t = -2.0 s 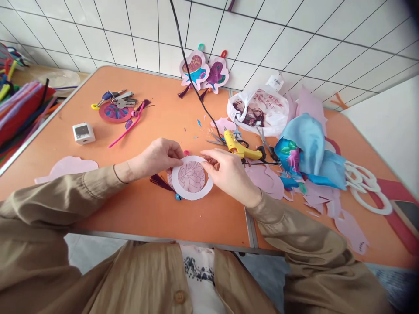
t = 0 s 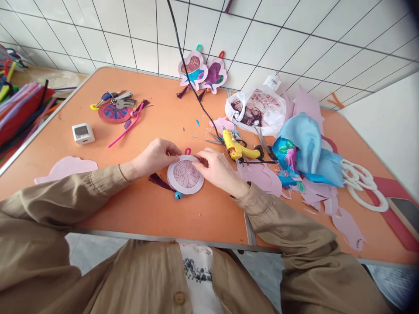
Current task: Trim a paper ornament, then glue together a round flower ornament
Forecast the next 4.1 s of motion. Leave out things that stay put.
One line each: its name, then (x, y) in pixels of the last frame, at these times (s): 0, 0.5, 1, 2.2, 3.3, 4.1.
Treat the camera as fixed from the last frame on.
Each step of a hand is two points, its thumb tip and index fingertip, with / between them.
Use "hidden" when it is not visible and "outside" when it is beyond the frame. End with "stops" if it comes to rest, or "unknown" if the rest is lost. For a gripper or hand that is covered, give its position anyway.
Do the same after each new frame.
round pink flower ornament with tassel: (185, 174) (186, 175) (186, 176) (188, 171) (193, 163) (189, 166)
white paper ring: (185, 174) (186, 176) (186, 177) (187, 172) (193, 163) (189, 167)
left hand: (182, 158)/(181, 158) (184, 159)/(183, 160) (184, 160)/(184, 161) (187, 152)/(187, 152) (190, 146)/(193, 160) (191, 147)/(189, 162)
right hand: (193, 162)/(194, 164) (197, 160)/(202, 169) (195, 161)/(190, 161) (198, 156)/(211, 168) (202, 145)/(217, 160) (198, 152)/(205, 163)

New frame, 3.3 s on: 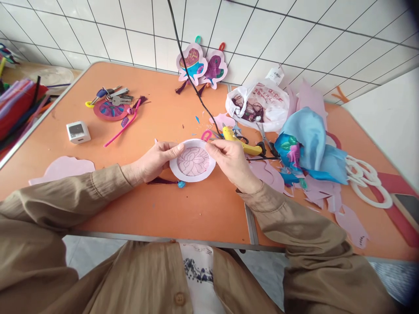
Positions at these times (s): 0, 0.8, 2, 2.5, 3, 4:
round pink flower ornament with tassel: (193, 161) (189, 165) (185, 174) (185, 169) (187, 167) (192, 166)
white paper ring: (193, 161) (189, 166) (185, 174) (185, 170) (187, 167) (192, 167)
left hand: (189, 144)/(192, 158) (191, 145)/(189, 160) (197, 155)/(189, 162) (194, 150)/(185, 160) (190, 152)/(183, 163) (187, 144)/(181, 163)
right hand: (202, 142)/(218, 158) (198, 150)/(205, 161) (189, 157)/(202, 169) (195, 155)/(204, 166) (200, 151)/(207, 164) (200, 149)/(209, 160)

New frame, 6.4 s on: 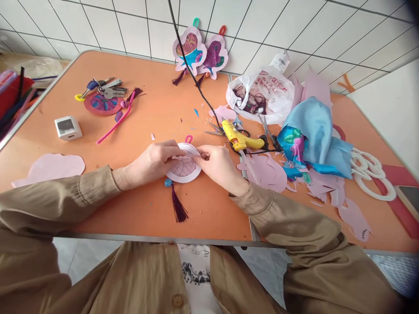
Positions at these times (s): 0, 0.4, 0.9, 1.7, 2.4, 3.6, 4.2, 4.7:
left hand: (179, 158)/(187, 159) (185, 155)/(189, 157) (181, 147)/(184, 147) (181, 144)/(180, 147) (181, 144)/(181, 148) (182, 147)/(194, 136) (184, 155)/(188, 154) (181, 151)/(185, 152)
right hand: (188, 155)/(192, 160) (189, 153)/(194, 161) (196, 161)/(195, 157) (197, 158)/(195, 158) (204, 170)/(189, 169) (190, 168)/(174, 165) (188, 177)/(176, 172) (248, 145)/(240, 139)

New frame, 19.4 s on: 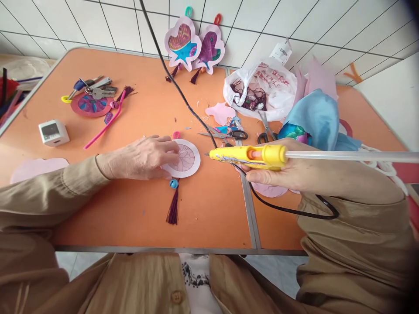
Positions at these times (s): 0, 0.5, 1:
white paper ring: (182, 159) (182, 153) (179, 149)
yellow hot glue gun: (252, 157) (243, 159) (233, 153)
left hand: (172, 171)/(173, 167) (184, 170)/(173, 168) (172, 153)/(167, 157)
right hand: (239, 170)/(243, 172) (234, 173)/(236, 171) (229, 165)/(223, 164)

